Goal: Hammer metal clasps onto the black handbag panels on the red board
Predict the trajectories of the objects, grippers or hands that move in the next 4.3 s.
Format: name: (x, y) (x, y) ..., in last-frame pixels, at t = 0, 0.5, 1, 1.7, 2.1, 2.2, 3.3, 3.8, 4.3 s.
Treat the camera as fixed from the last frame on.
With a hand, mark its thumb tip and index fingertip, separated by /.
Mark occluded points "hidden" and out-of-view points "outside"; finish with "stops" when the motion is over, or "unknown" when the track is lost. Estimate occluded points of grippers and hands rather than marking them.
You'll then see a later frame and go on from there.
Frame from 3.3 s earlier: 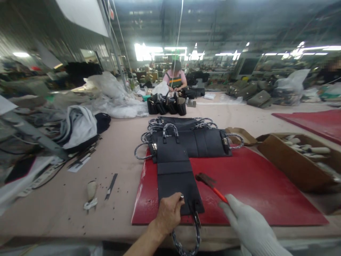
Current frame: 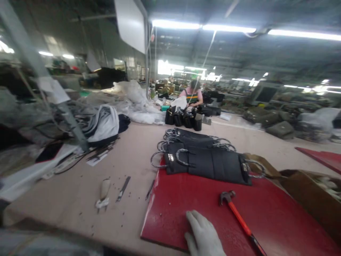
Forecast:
black handbag panel with handles and metal clasp: (210, 163) (207, 164) (204, 166) (171, 196) (193, 182) (194, 183) (193, 180) stops
punch tool wrapped in white tape: (104, 193) (104, 193) (104, 193) (104, 193) (104, 193) (104, 193) (104, 193) (104, 193) (112, 184)
right hand: (193, 231)/(187, 213) (250, 234)/(247, 222) (268, 248)/(265, 232) (277, 244)/(280, 237) (275, 239)/(278, 235) (274, 239)/(278, 235) (214, 217)/(216, 205) (201, 222)/(200, 208) (201, 226)/(200, 209)

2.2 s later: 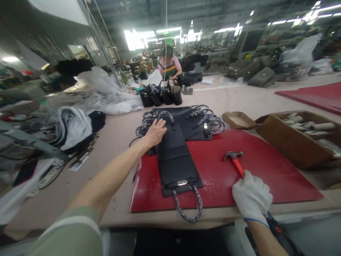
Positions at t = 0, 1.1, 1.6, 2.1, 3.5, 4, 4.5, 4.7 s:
punch tool wrapped in white tape: (92, 186) (92, 186) (92, 188) (94, 179) (148, 182) (148, 182) (146, 184) (147, 185)
left hand: (161, 133)/(166, 131) (171, 211)/(175, 204) (95, 181)/(89, 188) (102, 175)/(98, 178) (155, 183)/(154, 179) stops
right hand: (243, 178)/(247, 173) (190, 177)/(194, 167) (180, 184)/(180, 174) (181, 187)/(179, 175) (178, 189)/(176, 175) stops

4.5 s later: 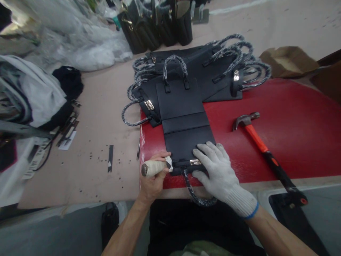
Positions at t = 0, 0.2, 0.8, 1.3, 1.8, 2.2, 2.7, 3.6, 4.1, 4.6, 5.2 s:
claw hammer with orange and black handle: (266, 151) (266, 151) (266, 151) (266, 151) (266, 151) (266, 151) (266, 151) outside (339, 225) (263, 194) (271, 154)
punch tool wrapped in white tape: (156, 168) (157, 169) (161, 171) (162, 171) (164, 173) (165, 167) (170, 166) (174, 163) (175, 162) (174, 167) (176, 170)
left hand: (168, 166)/(166, 162) (170, 168)/(168, 163) (173, 170)/(171, 164) (173, 170)/(171, 165) (174, 171)/(173, 165) (174, 167)/(174, 163) (175, 166)/(176, 160) (178, 164)/(180, 160) (179, 164)/(179, 163) (178, 167)/(179, 164) (178, 168)/(181, 160)
right hand: (197, 168)/(194, 151) (197, 168)/(193, 152) (197, 168)/(193, 152) (197, 168)/(194, 152) (197, 168)/(193, 152) (197, 168)/(194, 152) (212, 164)/(211, 149) (325, 191)/(277, 168) (299, 224)/(272, 203) (255, 190)/(254, 192) (229, 164)/(227, 149)

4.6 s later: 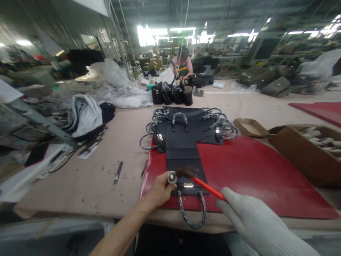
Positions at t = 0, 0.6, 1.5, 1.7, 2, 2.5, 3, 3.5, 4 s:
claw hammer with orange and black handle: (226, 199) (241, 185) stops
punch tool wrapped in white tape: (172, 178) (171, 181) (179, 177) (181, 179) (183, 180) (183, 180) (185, 183) (186, 183) (187, 186)
left hand: (174, 184)/(175, 182) (174, 185)/(177, 179) (189, 180)/(185, 176) (190, 182)/(186, 177) (192, 183)/(189, 178) (192, 183)/(188, 179) (194, 185)/(190, 181) (194, 185)/(191, 180) (194, 187)/(193, 182)
right hand: (220, 194)/(222, 200) (212, 188)/(211, 176) (201, 195)/(199, 182) (204, 194)/(200, 186) (204, 194)/(202, 192) (206, 194)/(201, 184) stops

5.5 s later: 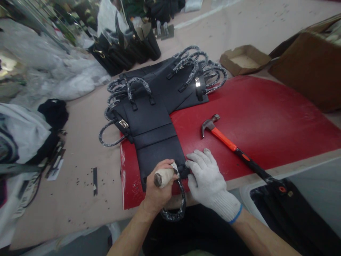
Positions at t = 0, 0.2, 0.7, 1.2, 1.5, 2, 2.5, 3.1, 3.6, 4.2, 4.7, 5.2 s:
claw hammer with orange and black handle: (235, 149) (235, 149) (235, 149) (242, 150) (297, 189) hidden (258, 206) (250, 163) (232, 148) stops
punch tool wrapped in white tape: (166, 176) (166, 175) (169, 172) (171, 168) (171, 168) (172, 166) (174, 166) (174, 167) (172, 168) (98, 171) (97, 182) (97, 182)
left hand: (175, 174)/(173, 170) (176, 173)/(174, 168) (178, 172)/(178, 163) (177, 171)/(177, 172) (177, 170)/(178, 171) (178, 170)/(178, 170) (179, 170)/(178, 171) (179, 171)/(179, 170) (178, 172)/(180, 170) (109, 172)/(107, 177) (150, 178)/(151, 177) (154, 179)/(156, 178)
right hand: (192, 175)/(185, 165) (192, 176)/(185, 165) (209, 167)/(205, 155) (245, 156)/(239, 147) (280, 206)/(248, 175) unknown

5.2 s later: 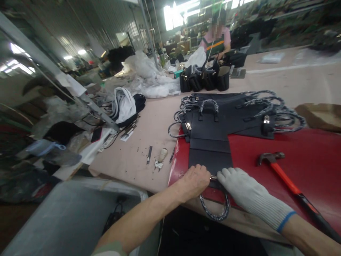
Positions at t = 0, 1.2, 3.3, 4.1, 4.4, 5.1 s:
flat dark metal strip tool: (149, 155) (149, 155) (149, 155) (154, 154) (156, 153) (197, 172)
left hand: (205, 177)/(204, 178) (195, 179)/(199, 182) (168, 160)/(172, 158) unknown
right hand: (229, 180)/(222, 182) (228, 181)/(220, 186) (226, 190)/(222, 178) stops

